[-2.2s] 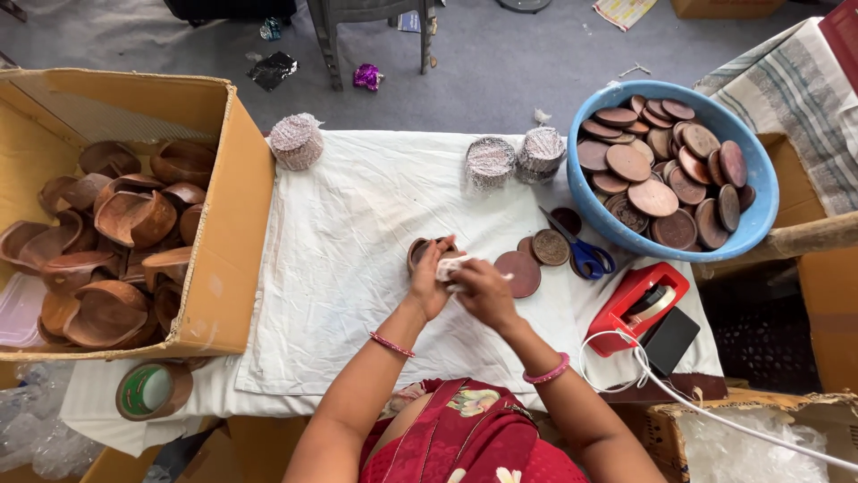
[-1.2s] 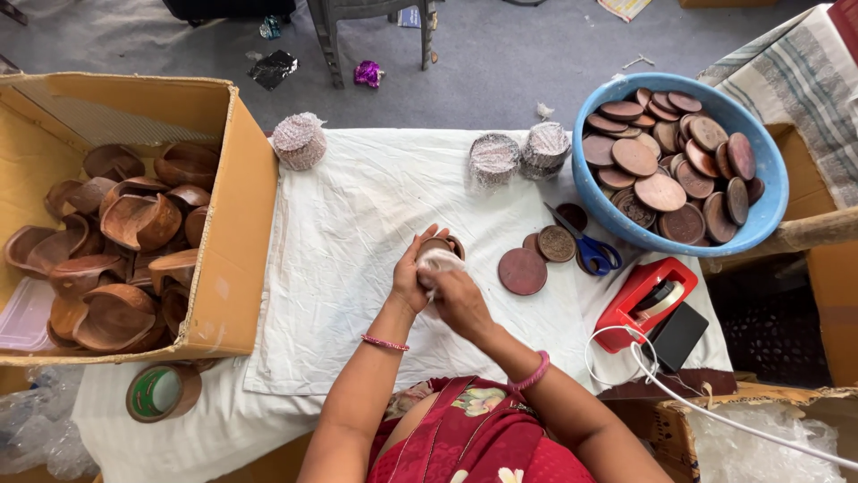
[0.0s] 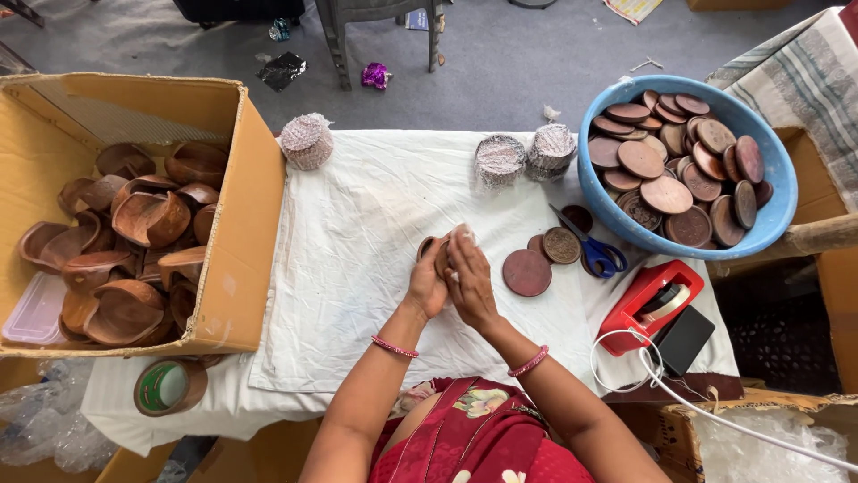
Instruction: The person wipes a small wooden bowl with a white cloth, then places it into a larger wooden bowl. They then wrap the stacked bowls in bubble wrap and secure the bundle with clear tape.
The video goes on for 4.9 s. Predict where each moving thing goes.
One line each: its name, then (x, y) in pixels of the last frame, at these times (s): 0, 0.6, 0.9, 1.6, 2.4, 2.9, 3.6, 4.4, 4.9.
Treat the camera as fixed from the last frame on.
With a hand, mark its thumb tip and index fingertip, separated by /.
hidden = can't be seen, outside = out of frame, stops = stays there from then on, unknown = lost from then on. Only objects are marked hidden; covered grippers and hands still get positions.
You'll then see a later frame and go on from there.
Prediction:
round wooden bowl-shaped holder: (437, 258) (444, 257) (401, 238) stops
small brown wooden disc: hidden (487, 255) (464, 259) (442, 271) (445, 277) (441, 279) (446, 276) (449, 274) (458, 278)
pinkish-white wiping cloth: (460, 247) (491, 293) (466, 292) (443, 269) (456, 315) (447, 294) (441, 295) (455, 276) (463, 281)
left hand: (435, 239)/(455, 230) (461, 258)/(472, 265) (443, 261)/(433, 257) (423, 264)/(443, 263) (431, 266)/(445, 259) (428, 266)/(444, 260) (427, 263)/(446, 262) (422, 247)/(462, 247) (433, 254)/(471, 257)
right hand: (450, 270)/(454, 240) (493, 249)/(498, 235) (473, 254)/(478, 242) (432, 299)/(428, 269) (442, 299)/(432, 294) (448, 291)/(443, 275) (445, 305)/(437, 289) (454, 265)/(456, 240) (465, 243)/(461, 253)

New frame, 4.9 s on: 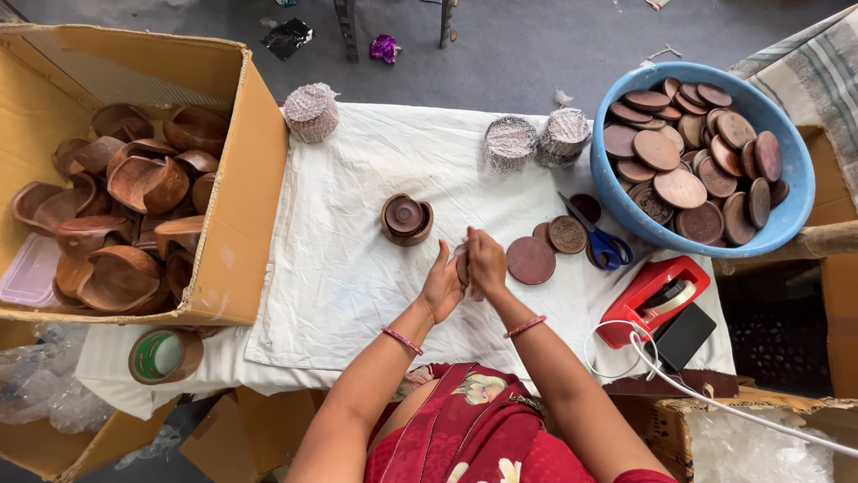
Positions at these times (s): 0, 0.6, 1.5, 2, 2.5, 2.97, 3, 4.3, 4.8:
small brown wooden disc: (463, 266) (468, 269) (464, 258) (462, 253) hidden hidden hidden (455, 233) (456, 237)
pinkish-white wiping cloth: (468, 268) (473, 275) (458, 243) (475, 260) (447, 247) (439, 249) (443, 245) (448, 274) (455, 277)
left hand: (439, 240)/(477, 245) (439, 240)/(477, 247) (420, 235)/(464, 237) (465, 250)/(464, 244) (431, 225)/(454, 225) (426, 227)/(450, 230) (426, 228)/(449, 229) (456, 240)/(453, 234) (458, 244)/(453, 236)
right hand: (472, 230)/(467, 240) (469, 228)/(470, 244) (443, 268)/(443, 240) (493, 227)/(477, 229) (440, 273)/(439, 248) (433, 279)/(430, 255) (431, 274)/(433, 248) (466, 240)/(466, 236) (471, 243)/(464, 234)

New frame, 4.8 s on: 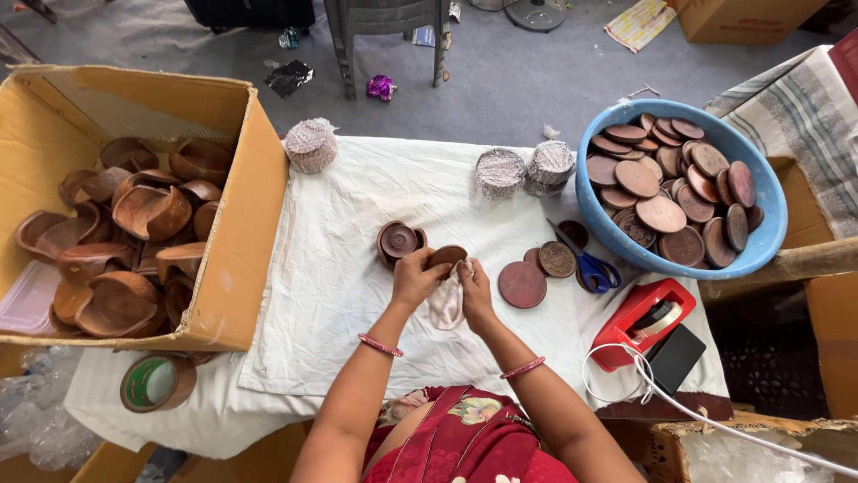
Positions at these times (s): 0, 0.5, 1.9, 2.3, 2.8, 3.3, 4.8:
round wooden bowl-shaped holder: (401, 244) (401, 244) (401, 244) (401, 244) (405, 244) (414, 252) (428, 262)
small brown wooden disc: (446, 258) hidden (439, 261) (402, 241) (408, 242) (423, 259) (423, 259)
pinkish-white wiping cloth: (446, 298) (457, 263) (456, 287) (450, 306) (546, 279) stops
left hand: (449, 264)/(444, 257) (422, 249)/(460, 248) (445, 260)/(453, 255) (415, 239)/(412, 223) (424, 275)/(398, 214) (427, 278)/(397, 223) (655, 451)/(688, 436)
right hand: (461, 263)/(455, 255) (437, 276)/(437, 248) (477, 242)/(477, 239) (452, 275)/(444, 264) (555, 245)/(556, 232) (745, 437)/(789, 451) (770, 469)/(794, 480)

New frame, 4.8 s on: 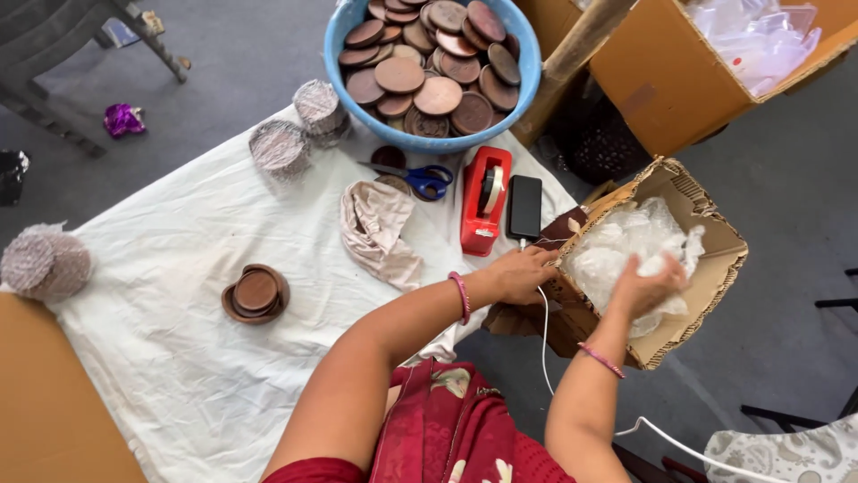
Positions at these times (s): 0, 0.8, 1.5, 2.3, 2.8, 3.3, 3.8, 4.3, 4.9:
clear bubble wrap sheet: (657, 255) (655, 254) (497, 216) (297, 290) (283, 285) (267, 275) (286, 276) (271, 277) (267, 277)
left hand: (541, 303)/(557, 273) (572, 266)/(564, 248) (476, 223)/(466, 180) (267, 329)/(262, 304) (248, 306)/(236, 287) (239, 299)/(199, 276) (242, 305)/(209, 303) (304, 309)/(240, 273) (308, 316)/(234, 274)
right hand: (623, 251)/(640, 247) (639, 247)/(639, 247) (542, 203)/(562, 182) (330, 225)/(328, 201) (306, 272)/(312, 272) (303, 220)/(305, 224) (325, 228)/(331, 216) (291, 273)/(307, 259) (296, 265)/(285, 246)

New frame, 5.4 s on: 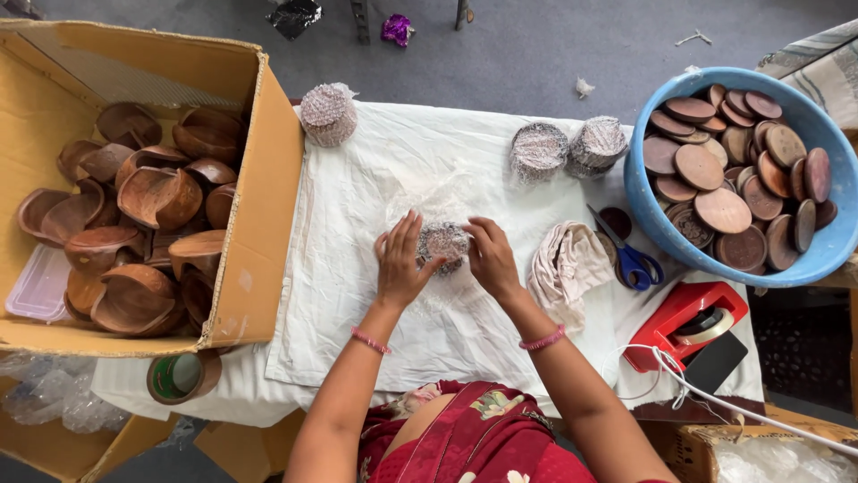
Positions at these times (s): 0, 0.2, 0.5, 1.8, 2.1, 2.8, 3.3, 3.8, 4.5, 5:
round wooden bowl-shaped holder: (441, 247) (441, 247) (442, 242) (445, 246) (449, 249) (468, 267) (464, 255) stops
clear bubble wrap sheet: (441, 240) (443, 236) (442, 233) (445, 244) (449, 251) (467, 266) (459, 264) (461, 265) (466, 261) (455, 257)
left hand: (448, 263)/(416, 215) (456, 267)/(428, 205) (452, 273)/(417, 218) (448, 276)/(428, 212) (455, 278)/(434, 206) (472, 285)/(440, 244) (460, 254)/(431, 243) (439, 227)/(431, 239) (433, 229)/(433, 228) (443, 225)/(451, 224)
right hand: (470, 242)/(469, 224) (451, 240)/(463, 208) (453, 252)/(465, 218) (459, 265)/(458, 216) (452, 292)/(474, 230) (485, 284)/(512, 248) (478, 246)/(490, 236) (481, 254)/(490, 243) (515, 232)/(517, 230) (460, 275)/(460, 266)

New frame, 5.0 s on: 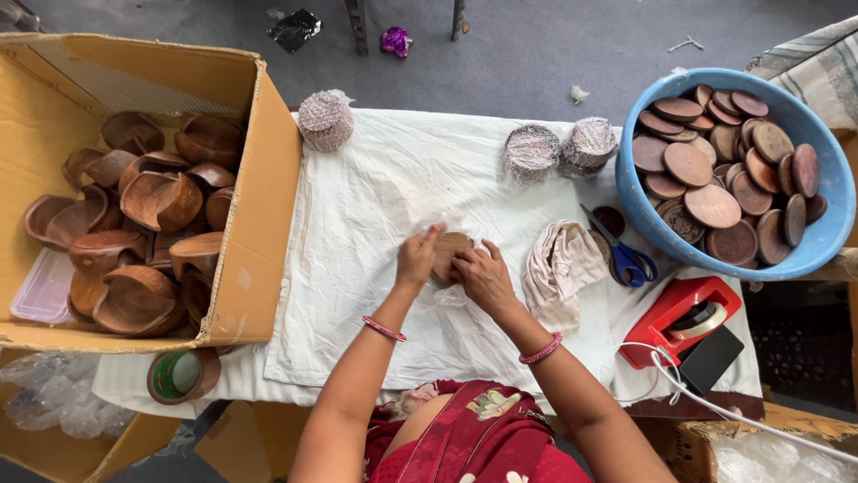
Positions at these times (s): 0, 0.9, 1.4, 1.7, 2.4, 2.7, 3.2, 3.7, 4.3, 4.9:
left hand: (436, 225)/(444, 224) (486, 292)/(472, 250) (477, 290)/(473, 253) (462, 277)/(465, 261) (464, 289)/(458, 254) (463, 288)/(456, 253) (466, 281)/(454, 245) (464, 284)/(452, 247) (457, 269)/(455, 250) (462, 264)/(452, 249)
right hand: (455, 273)/(454, 265) (469, 229)/(451, 214) (457, 234)/(456, 230) (459, 249)/(457, 242) (487, 262)/(485, 235) (504, 223)/(501, 217) (460, 254)/(458, 252) (489, 291)/(514, 258) (465, 238)/(468, 247) (460, 249)/(464, 247)

